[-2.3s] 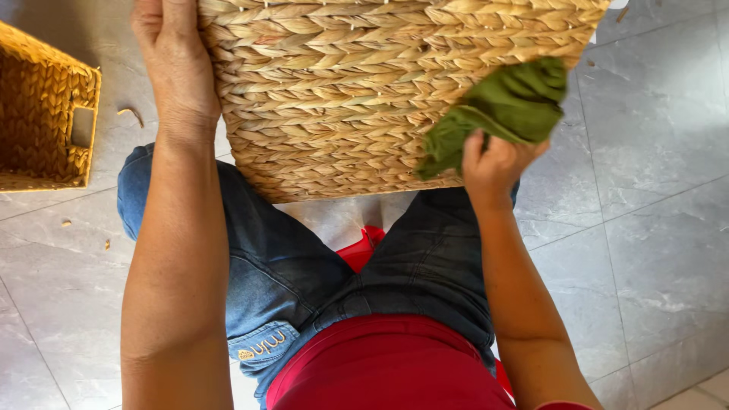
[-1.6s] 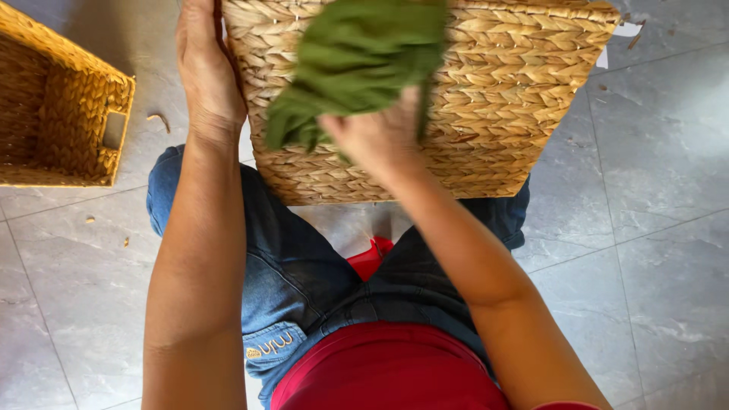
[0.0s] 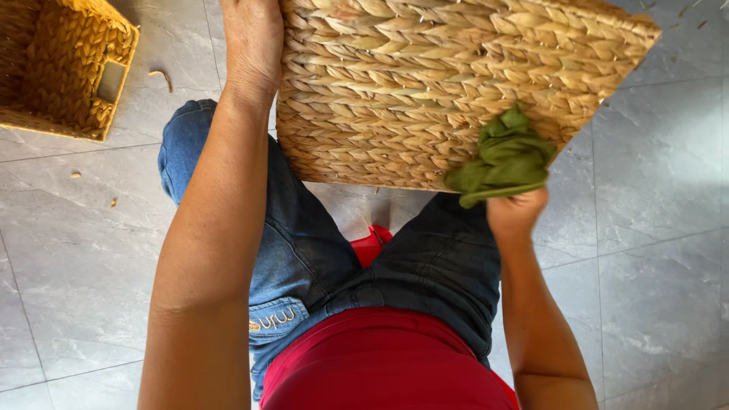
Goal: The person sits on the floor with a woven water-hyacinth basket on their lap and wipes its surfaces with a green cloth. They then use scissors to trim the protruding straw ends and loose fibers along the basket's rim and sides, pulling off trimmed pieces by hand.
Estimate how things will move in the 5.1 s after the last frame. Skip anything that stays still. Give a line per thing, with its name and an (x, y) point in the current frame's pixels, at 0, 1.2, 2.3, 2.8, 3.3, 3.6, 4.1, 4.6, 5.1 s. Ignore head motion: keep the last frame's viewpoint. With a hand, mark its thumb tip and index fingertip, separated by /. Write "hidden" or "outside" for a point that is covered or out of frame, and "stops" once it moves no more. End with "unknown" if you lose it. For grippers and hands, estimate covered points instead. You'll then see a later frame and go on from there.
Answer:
narrow woven basket with handle slots: (433, 89) (436, 84) (433, 93) (431, 81) (438, 56) (444, 37) (443, 44) (428, 52) (436, 44)
green cloth: (505, 159) (530, 129) (563, 123) (316, 137) (520, 150) (554, 137) (620, 62) (650, 27) (681, 26)
right hand: (493, 169)/(502, 155) (498, 126)/(512, 111) (547, 133)/(559, 120) (301, 176)/(295, 154) (483, 158)/(512, 136) (552, 129)/(574, 113) (665, 11)/(667, 0) outside outside

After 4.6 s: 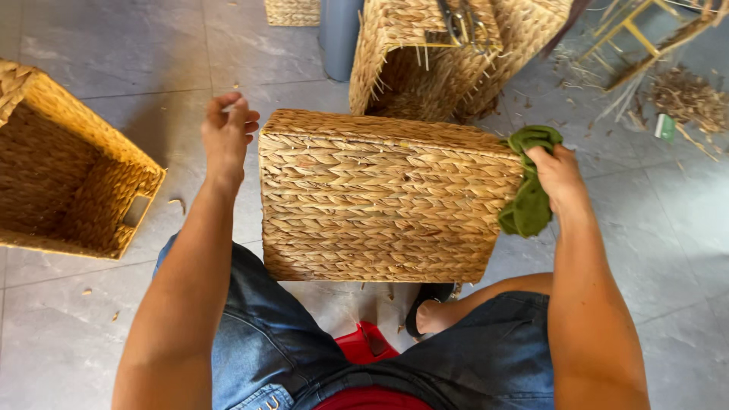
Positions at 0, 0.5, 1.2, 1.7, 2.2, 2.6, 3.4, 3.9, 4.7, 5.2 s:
narrow woven basket with handle slots: (387, 199) (382, 197) (314, 149) (323, 197) (322, 215) (261, 177) (218, 51) stops
wide woven basket with handle slots: hidden hidden (349, 176) (349, 176) (349, 176) (349, 176) (349, 176) (349, 176) (349, 176) (297, 184)
green cloth: (530, 182) (542, 185) (473, 179) (489, 198) (483, 179) (475, 164) (439, 161) (434, 180) (439, 225) (425, 224)
left hand: (243, 101)/(248, 103) (254, 107)/(273, 136) (147, 101)/(156, 118) (203, 164)/(197, 186) (195, 253)/(203, 247) (138, 248)/(147, 233) (224, 124)/(197, 127) (307, 178)/(297, 158) (279, 204)/(255, 203) (225, 203)/(230, 216)
right hand: (531, 149)/(527, 148) (537, 156)/(534, 150) (471, 161)/(467, 150) (487, 179)/(476, 171) (483, 157)/(477, 149) (480, 138)/(473, 129) (439, 143)/(433, 137) (430, 159)/(429, 153) (433, 204)/(443, 206) (419, 194)/(422, 200)

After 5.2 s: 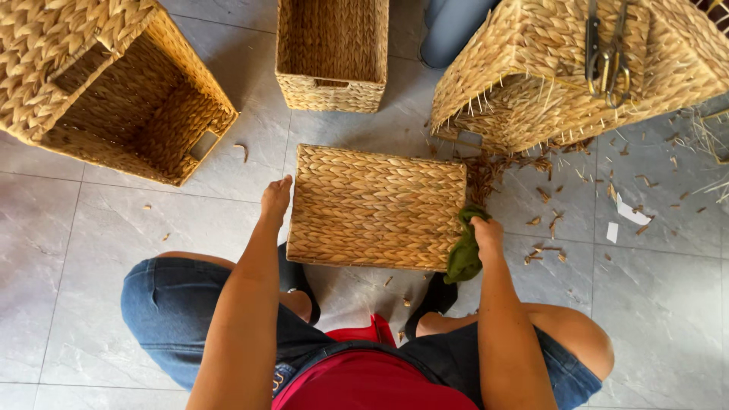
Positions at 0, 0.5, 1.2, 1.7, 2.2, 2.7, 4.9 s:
wide woven basket with handle slots: (377, 207) (371, 189) (352, 122) outside (350, 3) outside (333, 40)
large deep woven basket: (114, 91) (114, 91) (114, 91) (114, 91) (114, 91) (114, 91) outside
green cloth: (465, 245) (461, 230) (490, 226) (437, 125) (428, 126) (422, 115) (463, 181)
left hand: (292, 169)/(291, 179) (276, 164)/(300, 167) (190, 76)/(226, 76) (186, 11)/outside (262, 61)/outside (227, 22)/outside outside
right hand: (469, 215)/(470, 220) (467, 208)/(467, 208) (494, 200)/(485, 191) (454, 90)/(458, 85) (437, 96)/(441, 93) (422, 93)/(433, 88) (459, 174)/(461, 168)

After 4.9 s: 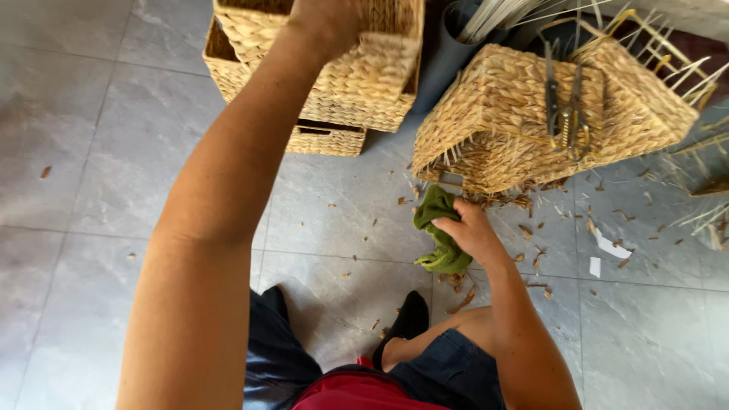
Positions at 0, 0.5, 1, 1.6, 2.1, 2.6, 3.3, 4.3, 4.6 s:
narrow woven basket with handle slots: (327, 139) (327, 139) (327, 139) (327, 139) (327, 139) (335, 123) (347, 98) (280, 18) (292, 18)
wide woven basket with handle slots: (313, 105) (313, 105) (313, 105) (313, 105) (313, 105) (335, 71) (365, 26) outside outside
large deep woven basket: (325, 46) (312, 44) (298, 42) (298, 42) (298, 42) (298, 42) outside outside outside
green cloth: (440, 228) (458, 235) (445, 223) (443, 201) (557, 125) (523, 80) stops
right hand: (435, 222)/(437, 216) (453, 227)/(449, 213) (440, 215)/(444, 209) (441, 189)/(442, 180) (556, 119)/(566, 102) (440, 105)/(457, 73) (375, 57)/(365, 48) (360, 209)/(376, 175) (357, 203)/(373, 168)

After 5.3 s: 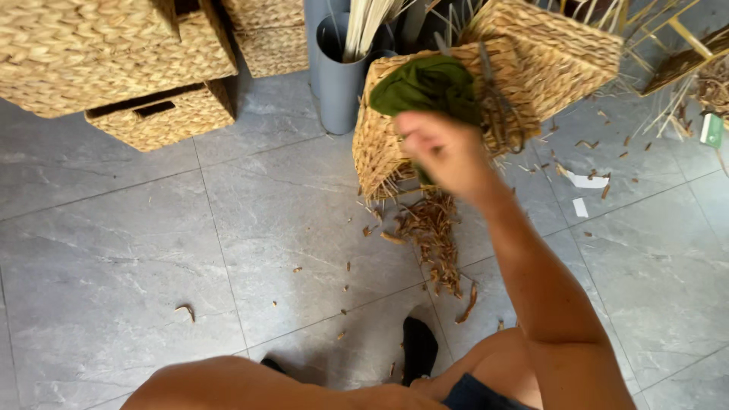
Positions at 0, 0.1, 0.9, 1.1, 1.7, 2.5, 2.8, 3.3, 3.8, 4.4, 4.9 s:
green cloth: (427, 91) (427, 91) (424, 106) (416, 108) (429, 104) (536, 33) (537, 19) (537, 30) (550, 36) stops
brass-handled scissors: (497, 100) (497, 100) (479, 92) (487, 89) (469, 85) (579, 26) (552, 37) (562, 43) (622, 22) (513, 90) (473, 212)
black-handled knife: (442, 46) (442, 46) (442, 46) (442, 46) (442, 46) (442, 46) (442, 46) (542, 67) (588, 42) stops
small unfinished woven basket with yellow wire rim: (427, 120) (427, 120) (427, 120) (427, 120) (427, 120) (427, 120) (427, 120) (427, 120) (427, 120) (427, 120) (422, 162)
left hand: outside outside (427, 147)/(423, 121) (396, 108)/(384, 97) (413, 128)/(390, 82) (402, 176)/(407, 138) (407, 177)/(408, 139) (402, 174)/(408, 138) (403, 175)/(409, 141) (365, 205)/(354, 193) (416, 203)/(417, 191)
right hand: (409, 143)/(402, 124) (473, 102)/(472, 84) (473, 126)/(487, 95) (490, 106)/(496, 77) (441, 119)/(451, 55) (554, 30)/(603, 7) (518, 31)/outside (541, 41)/(574, 8) (615, 19)/outside (503, 117)/(527, 85) (477, 238)/(484, 205)

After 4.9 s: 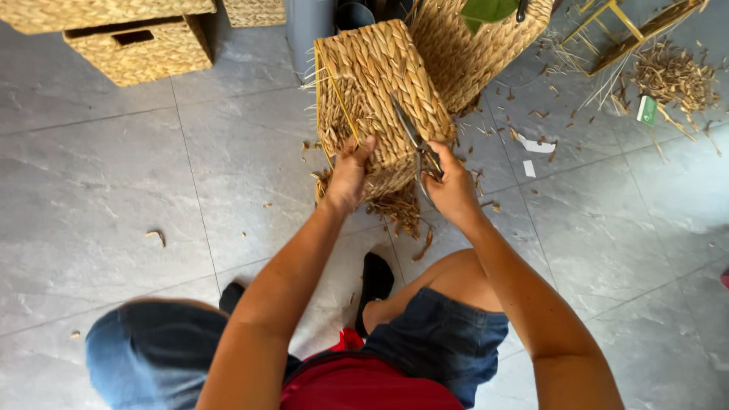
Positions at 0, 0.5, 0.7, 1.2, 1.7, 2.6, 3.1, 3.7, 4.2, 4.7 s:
brass-handled scissors: (419, 146) (480, 212) (488, 220) (454, 255) (452, 251) (398, 324) (398, 321) (426, 320) (365, 339) (360, 337)
small unfinished woven basket with yellow wire rim: (382, 108) (332, 173) (334, 227) (348, 278) (344, 286) (329, 290) (331, 287) (331, 300) (320, 312) (329, 306)
left hand: (372, 137)/(376, 134) (328, 200)/(332, 196) (305, 245)/(309, 229) (314, 225)/(312, 214) (297, 227)/(290, 212) (353, 303)/(353, 298) (356, 288)/(353, 287) (348, 338)/(348, 327) (314, 330)/(306, 329) (312, 307)/(304, 309)
right hand: (422, 171)/(428, 140) (455, 230)/(469, 203) (464, 234)/(484, 210) (432, 270)/(448, 245) (432, 271)/(446, 241) (414, 347)/(399, 311) (420, 346)/(400, 312) (432, 340)/(429, 309) (395, 359)/(365, 327) (389, 361)/(360, 328)

